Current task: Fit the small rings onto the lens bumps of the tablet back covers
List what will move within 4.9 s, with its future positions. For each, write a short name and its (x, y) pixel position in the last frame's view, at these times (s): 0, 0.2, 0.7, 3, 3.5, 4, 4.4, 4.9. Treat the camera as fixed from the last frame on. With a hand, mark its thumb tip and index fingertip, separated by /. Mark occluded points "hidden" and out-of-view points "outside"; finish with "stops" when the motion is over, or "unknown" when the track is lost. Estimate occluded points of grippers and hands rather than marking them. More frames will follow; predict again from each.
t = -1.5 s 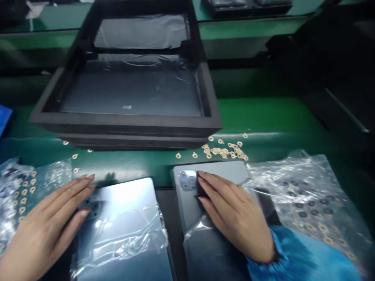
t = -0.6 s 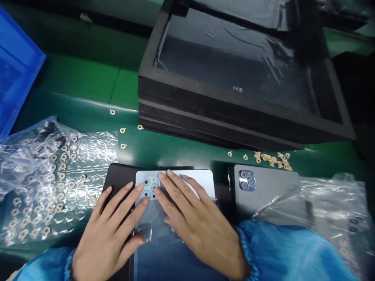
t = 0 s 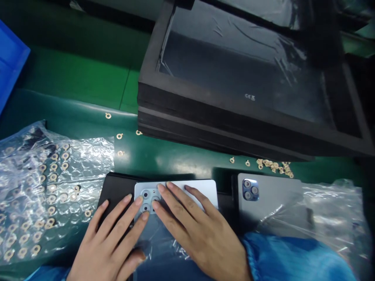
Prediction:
left hand: (149, 250)/(151, 217) (148, 249)/(151, 215) (148, 249)/(152, 217) outside/(165, 199) outside (47, 209)/(55, 190) (57, 194)/(65, 190) (56, 252)/(71, 241)
right hand: (174, 223)/(154, 201) (179, 213)/(162, 190) (174, 223)/(169, 223) (139, 191)/(148, 208) (112, 187)/(102, 198) (62, 167)/(63, 172) (63, 167)/(62, 170) (13, 271)/outside

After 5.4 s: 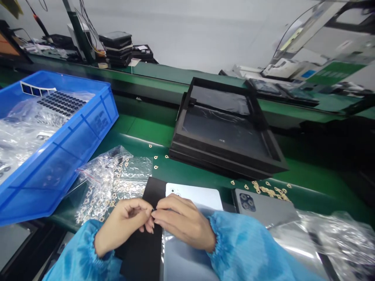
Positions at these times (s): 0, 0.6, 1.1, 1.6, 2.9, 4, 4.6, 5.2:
small black lens ring: (154, 212) (159, 212) (181, 195) (172, 190) hidden hidden (174, 191) (174, 191)
small black lens ring: hidden hidden hidden hidden hidden (149, 203) (162, 210) (183, 193)
left hand: (155, 209)/(152, 219) (165, 207)/(160, 222) (142, 187)/(142, 192) (163, 203)/(170, 190) (151, 198)/(162, 190) (147, 201)/(149, 207) (162, 206)/(161, 215) (172, 205)/(178, 195)
right hand: (160, 218)/(153, 219) (165, 214)/(159, 217) (182, 191)/(184, 196) (175, 185)/(174, 190) (130, 163)/(128, 167) (151, 204)/(152, 209) (169, 210)/(167, 219) (187, 190)/(186, 194)

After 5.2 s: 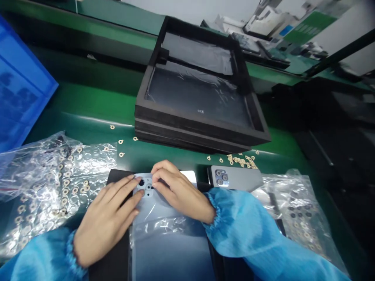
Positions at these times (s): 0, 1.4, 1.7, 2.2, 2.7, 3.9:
small black lens ring: hidden hidden hidden hidden (68, 191) (106, 258)
left hand: (135, 207)/(144, 191) (138, 219)/(141, 193) (143, 223)/(142, 201) (85, 221)/(89, 218) (71, 212)/(72, 216) (104, 256)/(102, 274)
right hand: (155, 182)/(153, 188) (143, 175)/(133, 174) (85, 183)/(87, 188) (70, 183)/(72, 187) (75, 192)/(73, 194) (105, 263)/(105, 267)

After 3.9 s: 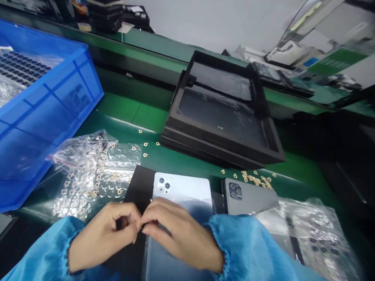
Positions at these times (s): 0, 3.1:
small black lens ring: (141, 225) (162, 188)
left hand: (136, 226)/(134, 238) (125, 204)/(134, 198)
right hand: (144, 225)/(142, 229) (246, 229)/(236, 226)

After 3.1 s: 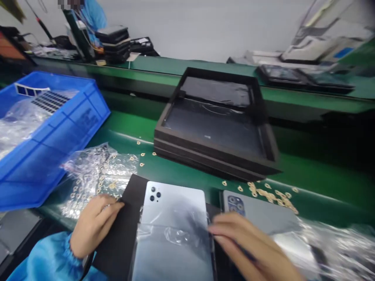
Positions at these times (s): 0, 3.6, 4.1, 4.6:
right hand: (220, 242)/(210, 238) (236, 192)/(237, 194) (229, 195)/(229, 195) (215, 193)/(213, 198)

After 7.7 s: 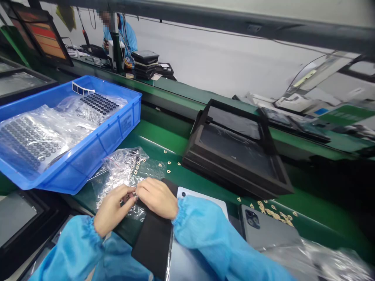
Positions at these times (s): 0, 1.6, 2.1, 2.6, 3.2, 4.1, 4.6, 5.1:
small black lens ring: (135, 193) (260, 215) (255, 216) stops
small black lens ring: hidden hidden hidden hidden (129, 184) (167, 224) (198, 246) (273, 210)
right hand: (137, 195)/(138, 196) (271, 215)/(267, 220) (269, 224)/(255, 215) (248, 227)/(234, 216) (132, 188)/(130, 189) (171, 229)/(167, 232) (219, 259)/(213, 261) (274, 212)/(280, 216)

